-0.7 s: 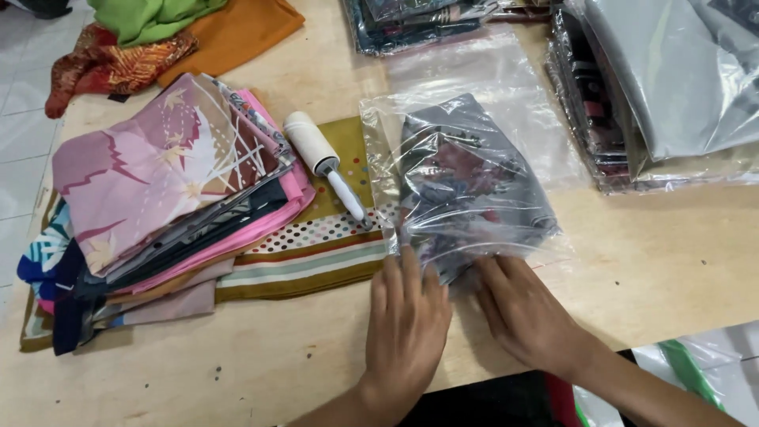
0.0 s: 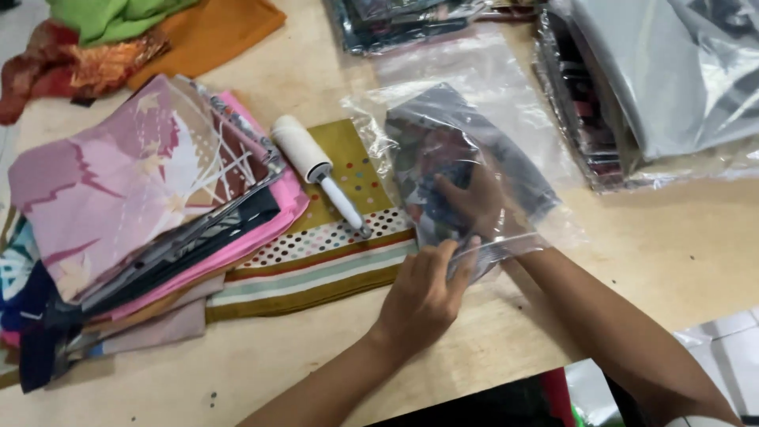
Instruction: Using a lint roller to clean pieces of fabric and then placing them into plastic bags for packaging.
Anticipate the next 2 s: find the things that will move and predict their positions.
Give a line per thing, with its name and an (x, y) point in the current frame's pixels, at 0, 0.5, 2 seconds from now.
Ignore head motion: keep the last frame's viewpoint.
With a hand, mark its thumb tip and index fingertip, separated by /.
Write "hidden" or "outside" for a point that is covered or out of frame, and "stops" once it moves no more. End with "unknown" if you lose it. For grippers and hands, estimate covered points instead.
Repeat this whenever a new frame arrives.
clear plastic bag: (457, 170) (443, 175) (411, 158)
folded dark gray patterned fabric: (463, 176) (453, 166) (403, 152)
left hand: (466, 266)/(469, 253) (467, 271)/(475, 251) (464, 283)/(488, 242)
right hand: (430, 177)/(457, 166) (408, 179)/(424, 169) (342, 140)/(333, 148)

